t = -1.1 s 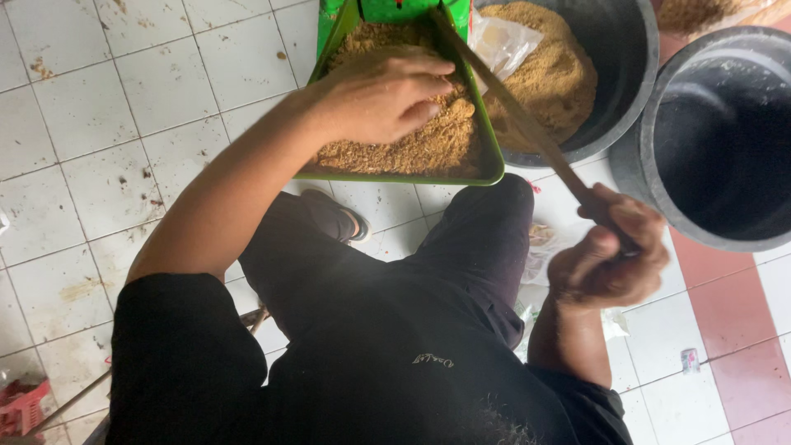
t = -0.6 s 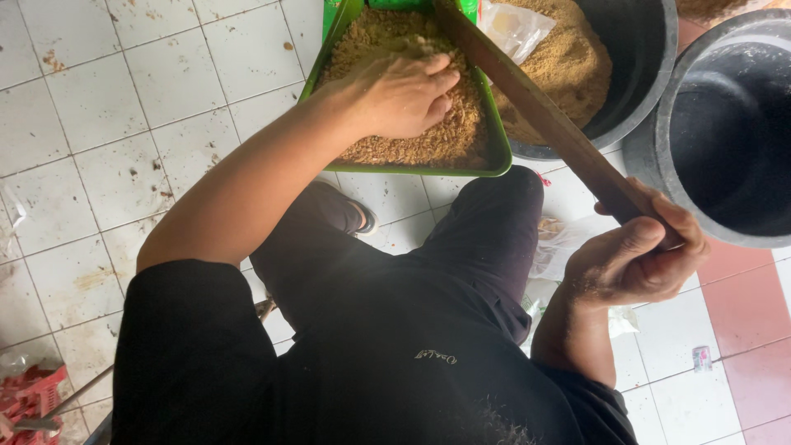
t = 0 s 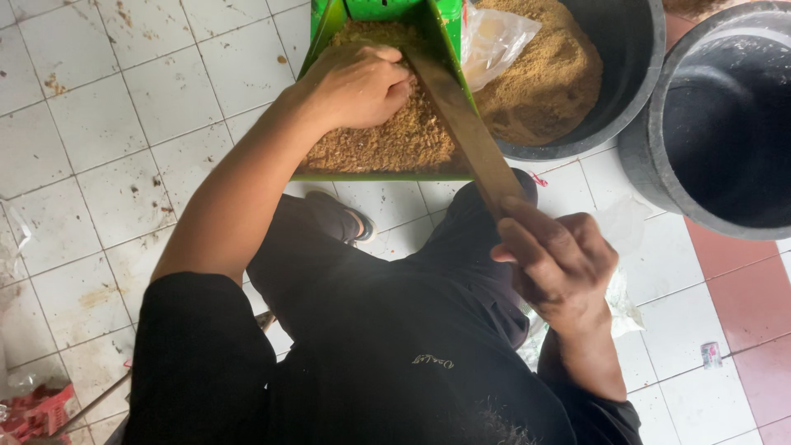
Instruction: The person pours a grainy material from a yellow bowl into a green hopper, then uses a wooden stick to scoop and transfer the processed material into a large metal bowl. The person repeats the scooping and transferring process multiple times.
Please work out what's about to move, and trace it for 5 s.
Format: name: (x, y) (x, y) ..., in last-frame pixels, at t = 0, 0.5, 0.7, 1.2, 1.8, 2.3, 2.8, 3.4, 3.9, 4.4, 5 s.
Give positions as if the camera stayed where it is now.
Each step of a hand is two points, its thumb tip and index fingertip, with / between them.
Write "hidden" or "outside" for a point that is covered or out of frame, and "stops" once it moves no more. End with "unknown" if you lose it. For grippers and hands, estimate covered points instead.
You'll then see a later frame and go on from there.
flat wooden stick: (475, 142) (448, 116) (450, 122) (439, 131) (439, 123) (432, 109) (439, 121) (454, 133) (435, 107) (448, 119) (424, 98)
left hand: (399, 82)/(390, 92) (390, 40)/(372, 59) (391, 23)/(367, 46) (389, 19)/(369, 22) (385, 26)/(365, 40) (387, 27)/(365, 42) (383, 24)/(365, 38) (390, 26)/(384, 44) (384, 25)/(367, 41) (383, 29)/(370, 37) (391, 17)/(389, 35)
right hand: (483, 234)/(501, 224) (428, 209)/(459, 193) (456, 184)/(472, 194) (420, 187)/(432, 192) (425, 182)/(440, 184) (433, 178)/(441, 184) (428, 177)/(441, 181) (474, 228)/(491, 226) (434, 178)/(450, 180) (470, 200)/(487, 202) (423, 165)/(440, 172)

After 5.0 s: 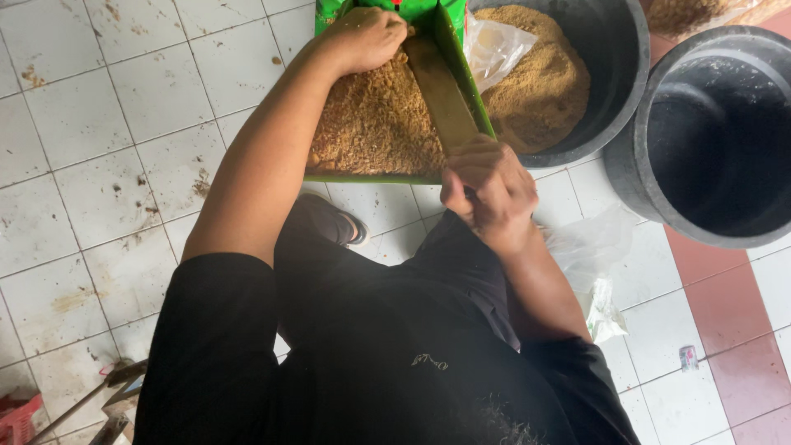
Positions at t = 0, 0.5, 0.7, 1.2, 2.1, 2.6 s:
flat wooden stick: (446, 109) (451, 124) (455, 124) (453, 119) (459, 114) (473, 129)
left hand: (398, 30)/(395, 47) (399, 36)/(377, 56) (393, 37)/(371, 56) (394, 38)/(369, 60) (380, 25)/(380, 34) (390, 35)/(373, 55)
right hand: (442, 174)/(459, 181) (454, 194)/(473, 201) (451, 188)/(471, 190) (453, 181)/(471, 189) (446, 160)/(487, 143) (482, 174)/(501, 186)

